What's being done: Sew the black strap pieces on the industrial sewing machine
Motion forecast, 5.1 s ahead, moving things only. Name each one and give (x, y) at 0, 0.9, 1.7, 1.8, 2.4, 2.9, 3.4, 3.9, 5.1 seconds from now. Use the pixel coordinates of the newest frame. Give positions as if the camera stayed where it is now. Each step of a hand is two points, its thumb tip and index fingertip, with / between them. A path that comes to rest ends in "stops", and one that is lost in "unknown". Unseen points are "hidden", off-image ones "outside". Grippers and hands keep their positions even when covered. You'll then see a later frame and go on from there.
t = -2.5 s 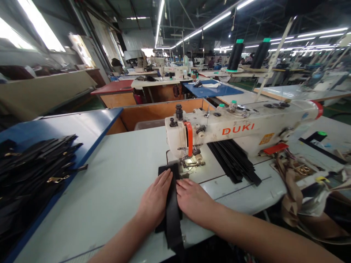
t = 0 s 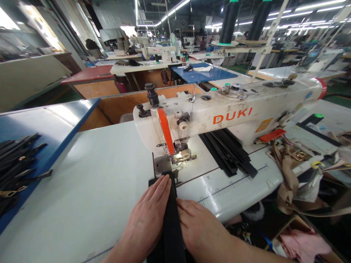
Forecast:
black strap strip: (173, 223) (173, 229) (175, 229) (176, 223) (177, 205) (177, 203) (173, 199) (174, 195) (174, 230)
black zipper panel with gold pull: (161, 223) (159, 241) (163, 237) (164, 231) (167, 208) (167, 210) (161, 197) (161, 195) (162, 238)
left hand: (162, 204)/(173, 182) (161, 202)/(173, 183) (163, 196)/(173, 180) (165, 193)/(173, 178) (167, 177)/(174, 165) (167, 186)/(176, 172) (175, 250)/(186, 228) (170, 238)/(184, 217) (162, 204)/(176, 181)
right hand: (174, 232)/(163, 221) (176, 229)/(164, 219) (174, 202)/(175, 203) (174, 198)/(175, 199) (175, 180)/(177, 183) (179, 181)/(175, 180) (198, 228)/(187, 224) (190, 228)/(184, 214) (174, 226)/(169, 216)

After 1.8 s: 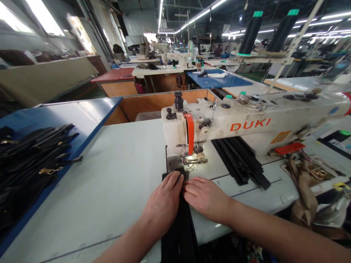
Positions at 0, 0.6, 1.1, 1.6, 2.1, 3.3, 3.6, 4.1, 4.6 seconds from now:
black strap strip: (185, 221) (186, 204) (187, 202) (184, 198) (186, 193) (183, 227) (181, 222) (182, 218) (182, 217)
black zipper panel with gold pull: (174, 226) (177, 205) (177, 207) (174, 193) (174, 191) (171, 232) (171, 227) (172, 220) (172, 219)
left hand: (176, 191)/(184, 177) (179, 176)/(186, 166) (179, 184)/(187, 172) (183, 245)/(195, 227) (181, 233)/(194, 215) (173, 200)/(187, 181) stops
right hand: (185, 197)/(185, 198) (186, 180)/(187, 183) (190, 182)/(186, 180) (207, 229)/(196, 224) (198, 227)/(193, 213) (183, 224)/(179, 213) (179, 228)/(178, 217) (181, 228)/(179, 216) (183, 224)/(180, 215)

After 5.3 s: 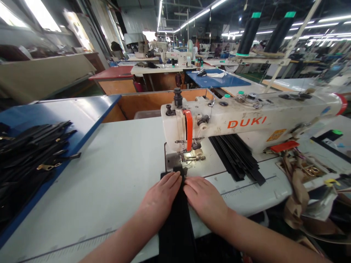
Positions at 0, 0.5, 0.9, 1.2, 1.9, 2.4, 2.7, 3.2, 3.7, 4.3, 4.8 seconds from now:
black strap strip: (182, 219) (184, 208) (185, 198) (186, 197) (184, 193) (186, 193) (185, 192) (186, 191) (185, 192) (184, 181) (181, 163)
black zipper panel with gold pull: (169, 226) (173, 211) (175, 202) (176, 201) (173, 191) (174, 190) (173, 189) (173, 190) (173, 190) (172, 178) (172, 162)
left hand: (170, 189)/(183, 179) (179, 178)/(183, 169) (180, 171)/(184, 164) (180, 170)/(184, 163) (183, 240)/(194, 227) (180, 239)/(194, 228) (179, 241)/(193, 227) (180, 245)/(192, 228) (183, 244)/(193, 229) (189, 226)/(191, 208) (184, 187)/(185, 176)
right hand: (185, 191)/(184, 191) (185, 182)/(185, 185) (185, 175)/(185, 178) (185, 175)/(185, 177) (205, 223)/(196, 220) (205, 222)/(197, 220) (206, 221)/(197, 218) (204, 232)/(193, 225) (204, 237)/(193, 226) (198, 215)/(191, 208) (189, 178)/(190, 179)

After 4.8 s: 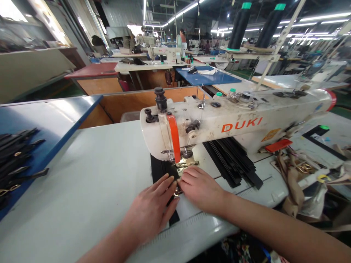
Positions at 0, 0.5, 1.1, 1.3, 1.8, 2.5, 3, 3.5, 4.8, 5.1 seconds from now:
black strap strip: (172, 172) (167, 191) (158, 225) (161, 229) (167, 203) (161, 240) (153, 254) outside hidden hidden
black zipper panel with gold pull: (161, 172) (157, 161) (137, 234) (142, 246) (160, 245) outside outside outside (151, 231) (151, 231)
left hand: (176, 201)/(177, 186) (174, 178)/(174, 170) outside/(159, 262) (132, 243)/(160, 222) (153, 211)/(158, 215) (152, 255)/(157, 231) (157, 261)/(160, 242) (151, 260)/(163, 241) (144, 190)/(145, 173) (148, 216)/(156, 195)
right hand: (181, 188)/(183, 189) (180, 178)/(182, 183) (166, 219)/(158, 217) (168, 214)/(160, 213) (188, 195)/(178, 194) outside/(154, 249) outside/(168, 245) outside (208, 182)/(203, 172) (235, 157)/(233, 158)

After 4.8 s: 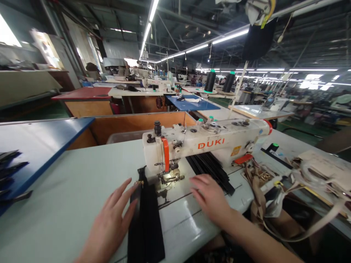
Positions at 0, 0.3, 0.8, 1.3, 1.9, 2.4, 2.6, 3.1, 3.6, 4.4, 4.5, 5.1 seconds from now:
black zipper panel with gold pull: (145, 223) (145, 223) (145, 223) (145, 223) (136, 239) (137, 234) (138, 241) (144, 249) (146, 245) (147, 238) (147, 238) (145, 248)
black strap strip: hidden hidden (208, 167) (130, 229) (147, 238) (149, 234) (148, 241) (154, 254) (156, 250) (159, 244) (159, 244) (157, 251)
left hand: (137, 202)/(138, 188) (139, 228)/(146, 209) (142, 237)/(150, 214) unknown
right hand: (192, 191)/(188, 184) (214, 171)/(213, 171) (219, 171)/(216, 174) outside outside/(144, 245) (155, 226)/(152, 220) (155, 225)/(152, 215) (160, 254)/(154, 231) outside/(151, 233) outside/(152, 241) outside/(153, 242) (159, 224)/(158, 224)

